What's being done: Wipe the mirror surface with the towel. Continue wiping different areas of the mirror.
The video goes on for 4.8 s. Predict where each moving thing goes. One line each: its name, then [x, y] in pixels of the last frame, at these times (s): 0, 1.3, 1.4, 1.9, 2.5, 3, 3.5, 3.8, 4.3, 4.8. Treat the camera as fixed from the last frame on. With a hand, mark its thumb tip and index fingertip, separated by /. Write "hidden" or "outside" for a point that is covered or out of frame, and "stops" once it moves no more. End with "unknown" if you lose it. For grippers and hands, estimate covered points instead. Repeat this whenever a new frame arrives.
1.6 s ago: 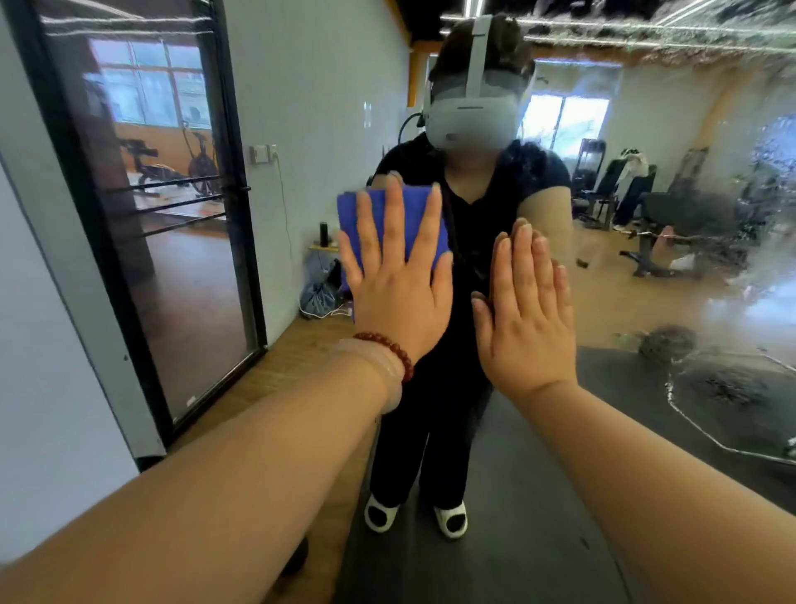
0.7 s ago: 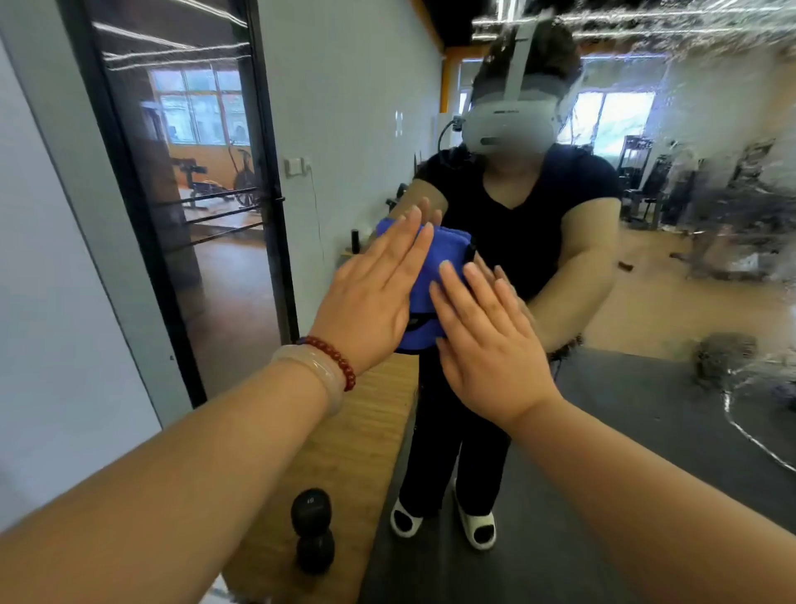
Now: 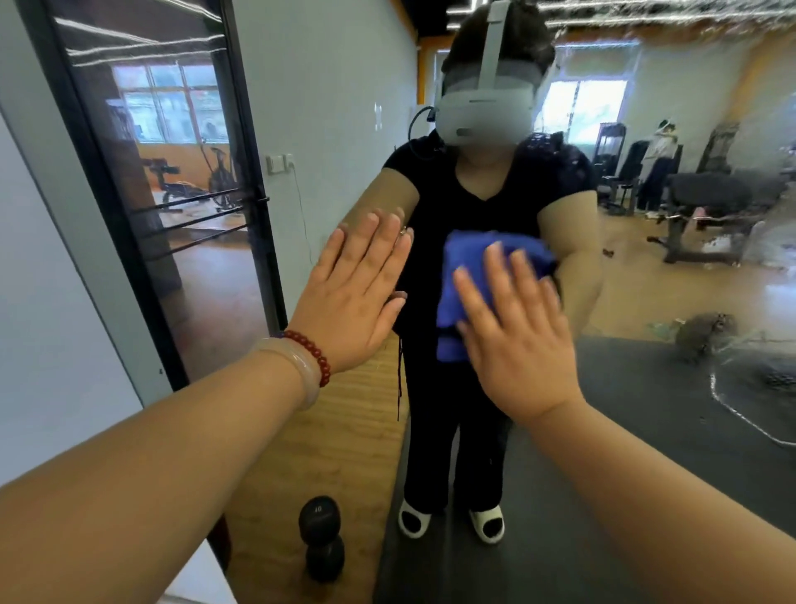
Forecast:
blue towel: [495, 293] [463, 342] [436, 386] [418, 392] [390, 427] [419, 433] [471, 411] [466, 425] [519, 416] [528, 414]
left hand: [399, 289]/[404, 224] [383, 337]/[397, 279] [381, 339]/[398, 282] [361, 368]/[388, 321] [365, 404]/[366, 344] [373, 408]/[365, 343] [384, 409]/[364, 343] [392, 437]/[376, 372] [394, 442]/[384, 382] [397, 444]/[384, 383]
right hand: [470, 307]/[470, 256] [456, 379]/[437, 323] [446, 426]/[410, 379] [432, 430]/[397, 387] [383, 472]/[365, 429] [393, 455]/[396, 411] [435, 421]/[462, 381] [434, 435]/[463, 397] [494, 413]/[538, 395] [494, 405]/[542, 388]

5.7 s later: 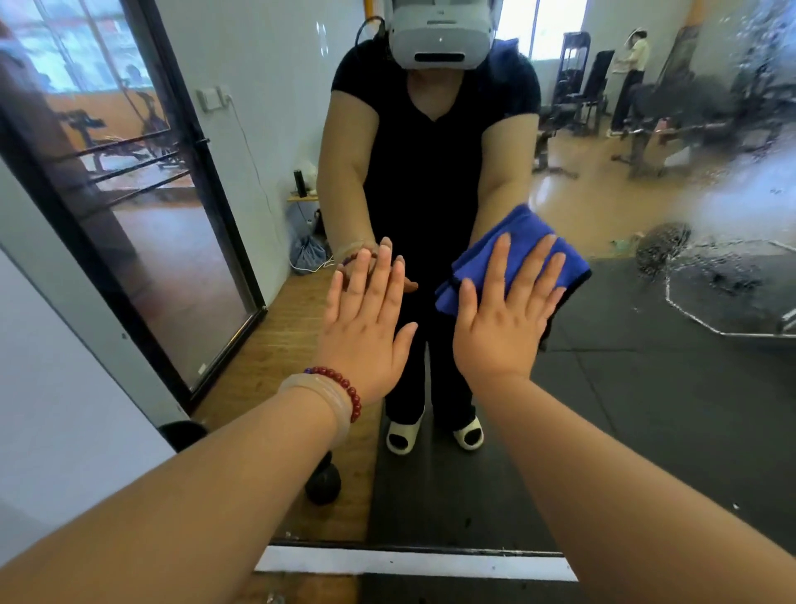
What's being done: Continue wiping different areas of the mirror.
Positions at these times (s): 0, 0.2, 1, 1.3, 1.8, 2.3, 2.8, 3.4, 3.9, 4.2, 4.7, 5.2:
blue towel: [514, 268] [530, 247] [553, 183] [558, 199] [566, 153] [568, 148] [571, 76] [556, 139] [527, 74] outside outside outside
left hand: [409, 317]/[390, 258] [440, 291]/[422, 222] [475, 246]/[444, 170] [482, 244]/[444, 171] [485, 245]/[444, 171] [482, 173]/[448, 82] [483, 174]/[451, 79] [461, 130]/[419, 18] [437, 39]/outside [437, 32]/outside outside outside
right hand: [467, 276]/[511, 231] [476, 261]/[512, 205] [499, 209]/[507, 142] [505, 217]/[510, 154] [505, 171]/[512, 97] [511, 165]/[529, 89] [504, 97]/[518, 8] [496, 161]/[494, 85] [464, 107]/[452, 15] outside outside outside

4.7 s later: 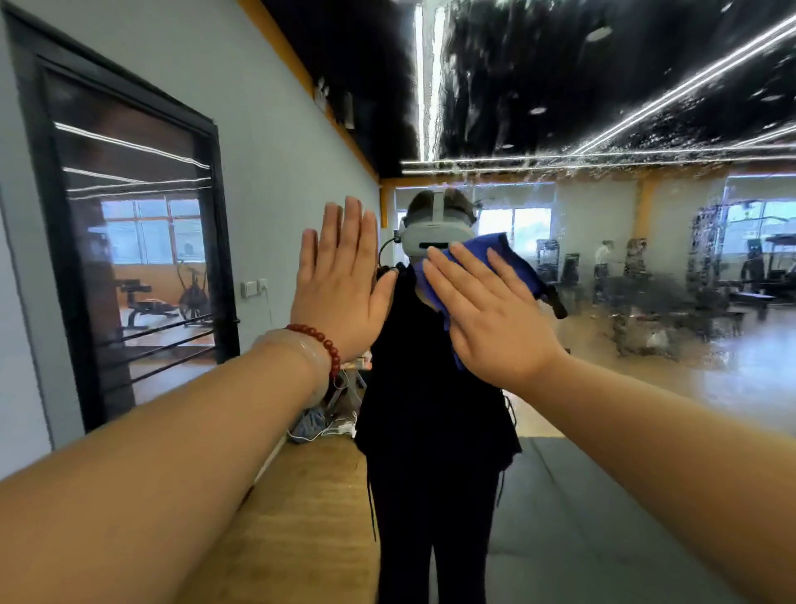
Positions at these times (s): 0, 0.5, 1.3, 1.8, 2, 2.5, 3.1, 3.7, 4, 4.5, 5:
blue towel: [480, 289] [476, 225] [476, 218] [478, 211] [483, 181] [474, 182] [470, 144] [492, 85] [471, 100] [462, 96] [472, 71]
left hand: [390, 267]/[364, 203] [384, 269]/[361, 209] [382, 266]/[362, 203] [392, 212]/[379, 146] [393, 214]/[380, 148] [392, 213]/[380, 147] [392, 215]/[382, 147] [374, 177]/[365, 129] [377, 124]/[357, 52] stops
right hand: [452, 310]/[430, 259] [446, 242]/[424, 211] [447, 234]/[418, 219] [455, 231]/[420, 216] [460, 199]/[428, 176] [450, 200]/[418, 188] [446, 168]/[412, 146] [460, 95]/[438, 58] [443, 113]/[415, 91] [425, 116]/[397, 84] [441, 82]/[414, 53]

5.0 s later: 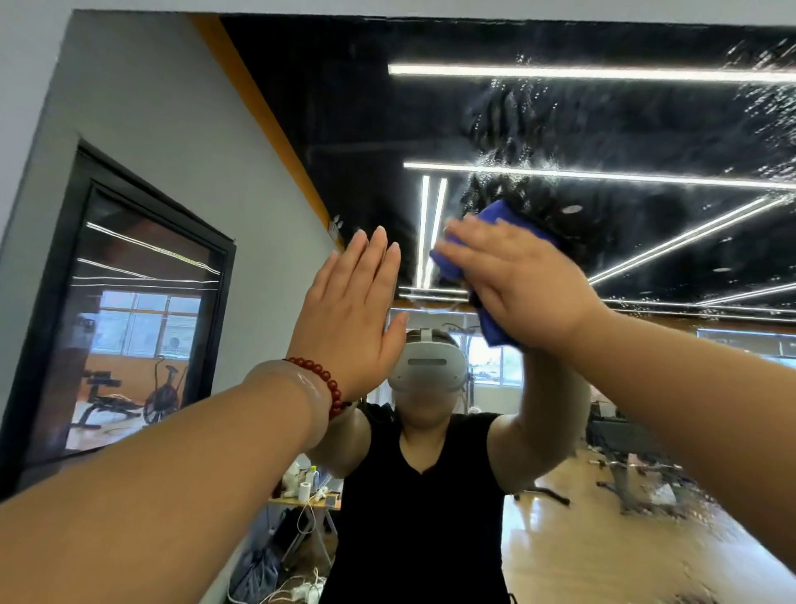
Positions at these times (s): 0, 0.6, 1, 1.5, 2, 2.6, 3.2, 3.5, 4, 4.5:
blue towel: [500, 265] [489, 283] [495, 282] [520, 240] [497, 236] [530, 210] [534, 200] [519, 207] [551, 162] [521, 169]
left hand: [405, 307]/[392, 241] [407, 305]/[393, 240] [406, 303]/[394, 238] [425, 236]/[419, 179] [427, 237]/[420, 181] [422, 235]/[420, 178] [427, 228]/[423, 184] [439, 174]/[428, 120] [437, 183]/[431, 126] [440, 182]/[431, 126]
right hand: [470, 271]/[444, 242] [448, 301]/[427, 257] [455, 294]/[437, 253] [466, 238]/[469, 180] [447, 244]/[437, 191] [470, 192]/[486, 137] [479, 204]/[477, 144] [474, 220]/[455, 162] [506, 142]/[507, 90] [467, 157]/[466, 102]

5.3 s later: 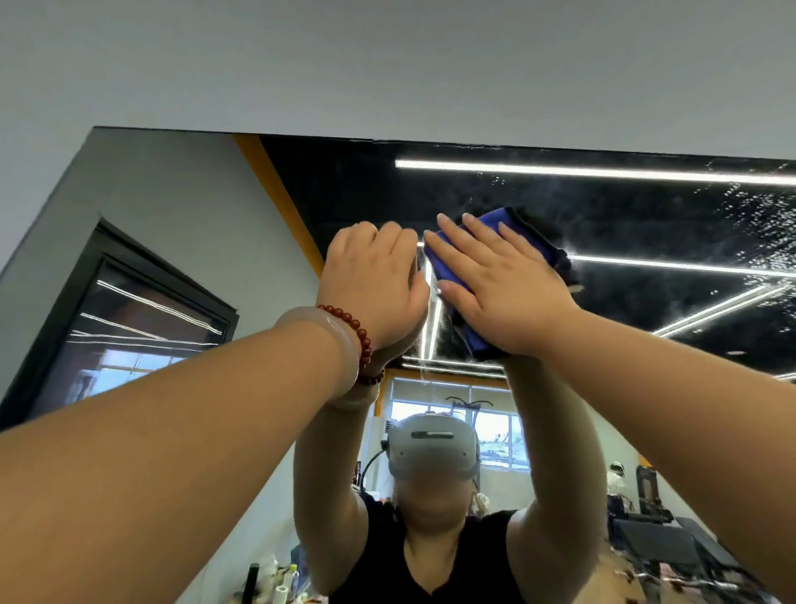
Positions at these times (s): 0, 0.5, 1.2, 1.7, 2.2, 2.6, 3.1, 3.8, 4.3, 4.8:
blue towel: [494, 276] [501, 256] [503, 242] [494, 240] [500, 230] [489, 210] [528, 190] [479, 204] [502, 214] [549, 228]
left hand: [419, 267]/[406, 256] [419, 256]/[410, 200] [419, 254]/[412, 201] [421, 250]/[416, 209] [429, 207]/[422, 161] [428, 207]/[421, 163] [425, 206]/[420, 161] [428, 204]/[421, 158] [415, 205]/[413, 162] [426, 219]/[428, 171]
right hand: [440, 271]/[431, 218] [454, 239]/[453, 191] [459, 224]/[457, 179] [447, 219]/[445, 175] [459, 219]/[449, 175] [446, 194]/[441, 152] [482, 167]/[486, 127] [435, 187]/[428, 146] [462, 199]/[452, 156] [504, 204]/[513, 160]

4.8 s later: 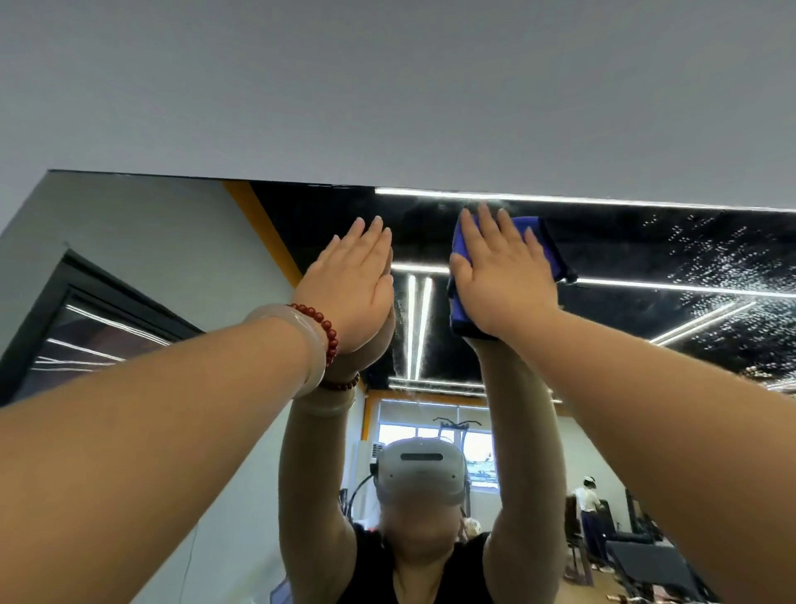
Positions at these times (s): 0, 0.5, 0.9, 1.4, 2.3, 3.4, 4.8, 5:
blue towel: [504, 274] [538, 300] [575, 299] [543, 313] [598, 287] [597, 242] [557, 269] [593, 265]
left hand: [383, 267]/[385, 219] [430, 281]/[429, 231] [447, 285]/[442, 236] [450, 286]/[444, 237] [487, 260]/[474, 214] [500, 250]/[490, 206] [498, 253]/[489, 208] [496, 255]/[491, 209]
right hand: [459, 251]/[467, 208] [484, 280]/[490, 230] [527, 275]/[531, 227] [495, 300]/[489, 248] [551, 268]/[552, 221] [561, 221]/[556, 181] [521, 259]/[506, 217] [557, 239]/[563, 199]

